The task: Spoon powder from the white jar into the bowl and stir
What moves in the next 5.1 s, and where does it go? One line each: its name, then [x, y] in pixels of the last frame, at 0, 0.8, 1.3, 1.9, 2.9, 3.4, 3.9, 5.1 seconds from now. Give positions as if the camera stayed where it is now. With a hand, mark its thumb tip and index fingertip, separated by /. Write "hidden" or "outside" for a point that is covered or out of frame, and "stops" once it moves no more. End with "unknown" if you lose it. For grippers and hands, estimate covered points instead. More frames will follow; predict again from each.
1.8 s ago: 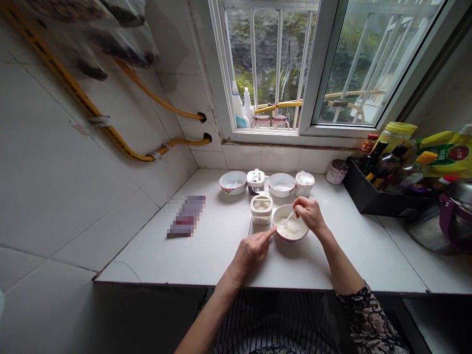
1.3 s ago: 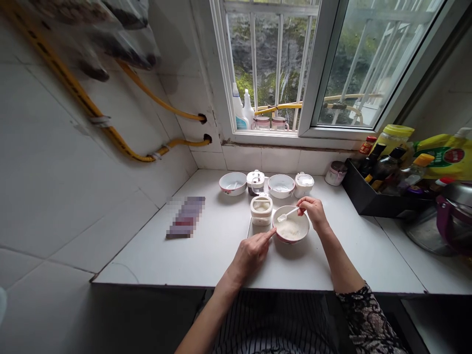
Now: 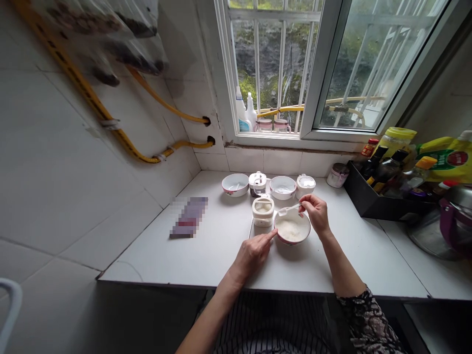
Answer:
small white plastic spoon: [289, 208] [290, 216] [290, 216] [290, 215] [287, 221] [291, 212] [272, 205] [289, 215]
right hand: [302, 203]/[299, 203] [300, 209]/[296, 212] [301, 209]/[297, 210] [299, 210]/[295, 213] [296, 213]/[292, 214] [304, 206]/[301, 207] [282, 204]/[281, 207] [302, 208]/[299, 209]

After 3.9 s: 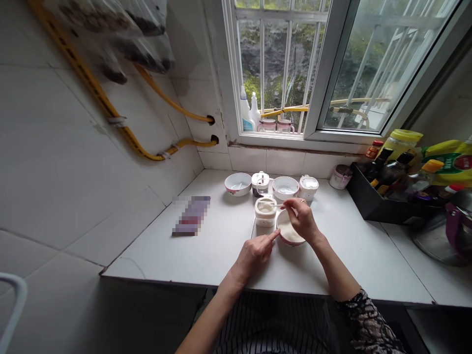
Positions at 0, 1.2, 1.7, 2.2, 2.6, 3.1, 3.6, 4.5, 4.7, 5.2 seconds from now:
small white plastic spoon: [275, 206] [293, 216] [280, 201] [287, 204] [290, 221] [294, 213] [278, 202] [291, 219] [292, 215] [287, 203]
right hand: [286, 205]/[284, 207] [306, 209]/[303, 209] [293, 201]/[292, 202] [301, 202]/[299, 203] [300, 213]/[295, 215] [307, 207]/[305, 208] [289, 202]/[287, 204] [300, 212]/[297, 213] [306, 209]/[302, 209] [300, 201]/[298, 201]

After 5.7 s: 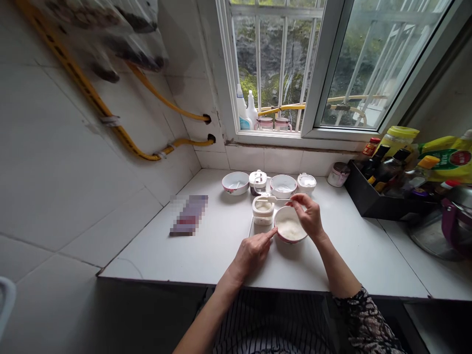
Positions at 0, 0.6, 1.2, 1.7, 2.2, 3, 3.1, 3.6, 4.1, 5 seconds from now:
small white plastic spoon: [280, 199] [288, 218] [288, 207] [271, 207] [290, 213] [290, 215] [290, 215] [291, 215] [290, 208] [285, 202]
right hand: [293, 202]/[290, 203] [298, 210]/[294, 211] [302, 203]/[299, 203] [283, 206]/[280, 210] [301, 206]/[298, 207] [302, 207]/[299, 208] [302, 207]/[298, 208] [302, 207]/[298, 209] [303, 203]/[301, 204] [299, 200]/[297, 200]

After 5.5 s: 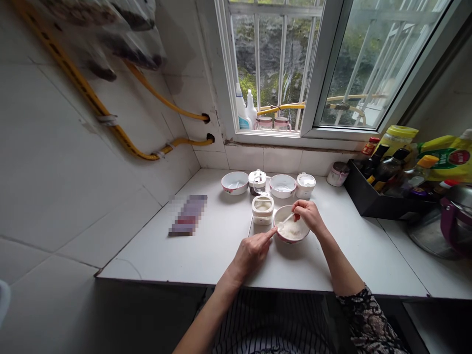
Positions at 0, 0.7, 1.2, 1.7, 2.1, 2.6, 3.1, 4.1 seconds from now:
small white plastic spoon: [287, 219] [287, 203] [273, 203] [292, 217] [290, 215] [291, 214] [291, 219] [270, 207]
right hand: [295, 211]/[292, 212] [299, 200]/[297, 200] [284, 205]/[281, 207] [301, 209]/[298, 210] [302, 207]/[298, 209] [305, 206]/[301, 206] [300, 209]/[297, 210] [282, 206]/[278, 209]

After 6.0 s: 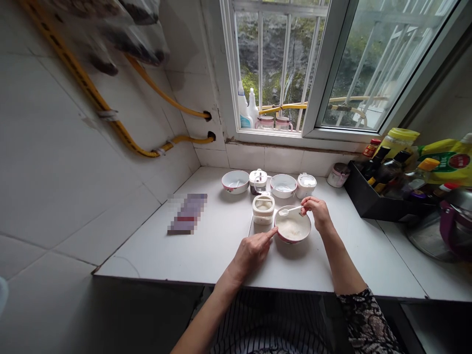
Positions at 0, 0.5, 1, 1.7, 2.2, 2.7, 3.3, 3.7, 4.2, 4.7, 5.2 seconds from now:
small white plastic spoon: [291, 209] [272, 206] [291, 211] [290, 214] [281, 199] [283, 201] [287, 218] [291, 212] [287, 204] [272, 206] [296, 219]
right hand: [305, 205]/[302, 205] [284, 207]/[280, 210] [303, 205]/[301, 206] [303, 207]/[300, 209] [294, 198]/[292, 199] [298, 201]/[296, 201] [298, 210]/[294, 211] [305, 206]/[302, 206] [302, 202]/[300, 201] [284, 207]/[279, 210] [303, 209]/[301, 212]

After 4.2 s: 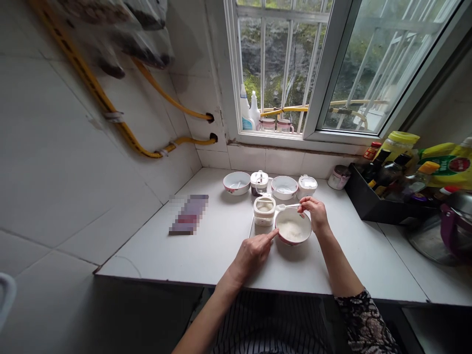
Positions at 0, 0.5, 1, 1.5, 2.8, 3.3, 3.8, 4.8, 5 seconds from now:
small white plastic spoon: [288, 206] [273, 207] [297, 220] [294, 218] [285, 203] [292, 221] [293, 217] [273, 206] [273, 208]
right hand: [303, 204]/[301, 203] [285, 208]/[280, 212] [304, 211]/[302, 214] [305, 209]/[303, 210] [298, 203]/[297, 202] [299, 214]/[298, 218] [306, 209]/[303, 210] [285, 210]/[277, 212] [285, 209]/[280, 212]

